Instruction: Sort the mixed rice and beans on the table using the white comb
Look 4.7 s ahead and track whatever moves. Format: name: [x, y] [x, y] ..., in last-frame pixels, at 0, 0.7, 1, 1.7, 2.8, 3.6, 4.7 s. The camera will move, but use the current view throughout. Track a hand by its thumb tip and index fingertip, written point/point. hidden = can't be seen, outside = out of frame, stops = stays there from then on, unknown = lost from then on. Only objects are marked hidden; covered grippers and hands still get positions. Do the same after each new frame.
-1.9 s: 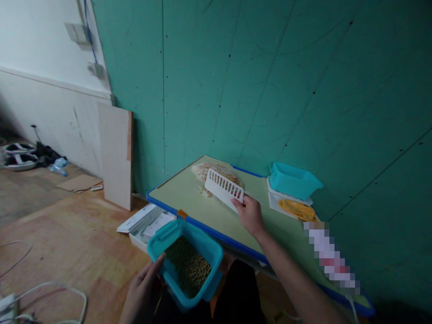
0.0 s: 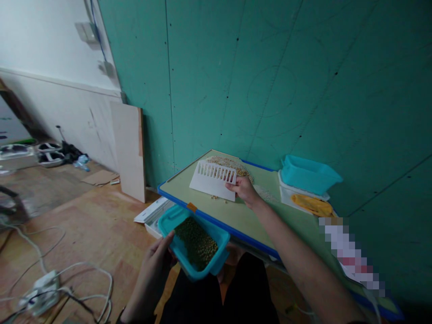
white slotted comb: [213, 180] [212, 185] [212, 187] [221, 211] [221, 172] [213, 179] [213, 185]
teal container of beans: [194, 241] [201, 245] [203, 244] [202, 245] [190, 249] [188, 249] [186, 248]
left hand: [176, 231]/[173, 247] [184, 235]/[181, 253] [184, 233]/[182, 251] [183, 232]/[181, 250] [170, 243]/[166, 266] [166, 244]/[168, 259] [165, 242]/[162, 263]
right hand: [223, 186]/[223, 185] [221, 190]/[222, 189] [223, 195]/[223, 192] [234, 221]/[229, 217] [229, 176]/[231, 177] [224, 182]/[225, 182] [224, 189]/[227, 189]

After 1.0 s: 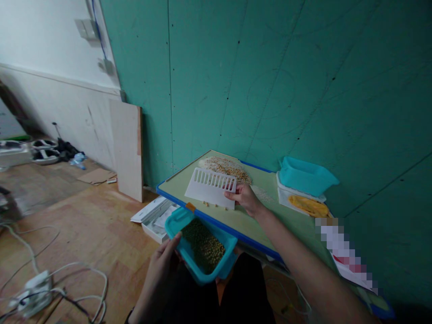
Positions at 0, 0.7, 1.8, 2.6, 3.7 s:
white slotted comb: [211, 187] [220, 211] [220, 173] [212, 179] [212, 185]
teal container of beans: [201, 243] [200, 244] [188, 249] [186, 249] [185, 248]
left hand: [183, 232]/[181, 250] [182, 231]/[180, 250] [169, 243]/[164, 265] [164, 243]/[166, 258] [164, 242]/[160, 262]
right hand: [222, 195]/[222, 192] [233, 221]/[228, 217] [228, 177]/[230, 177] [223, 183]/[224, 182] [223, 190]/[226, 189]

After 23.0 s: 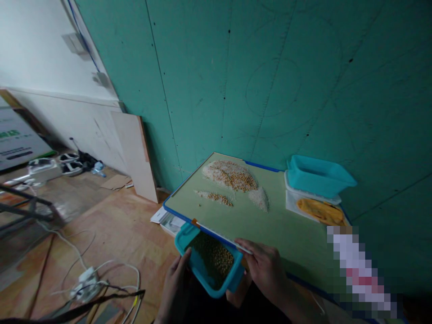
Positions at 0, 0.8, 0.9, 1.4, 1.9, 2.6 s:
white slotted comb: [223, 238] [210, 214] [209, 226] [257, 210] [253, 211] [245, 213]
teal container of beans: [210, 259] [189, 250] [188, 250] [202, 257] stops
left hand: [191, 249]/[195, 258] [173, 245]/[175, 246] [172, 245]/[175, 247] [184, 248]/[187, 248] stops
right hand: [244, 247]/[232, 242] [226, 221]/[219, 219] [228, 231]/[219, 228] [267, 221]/[265, 227] [263, 221]/[263, 229] [256, 223]/[254, 229]

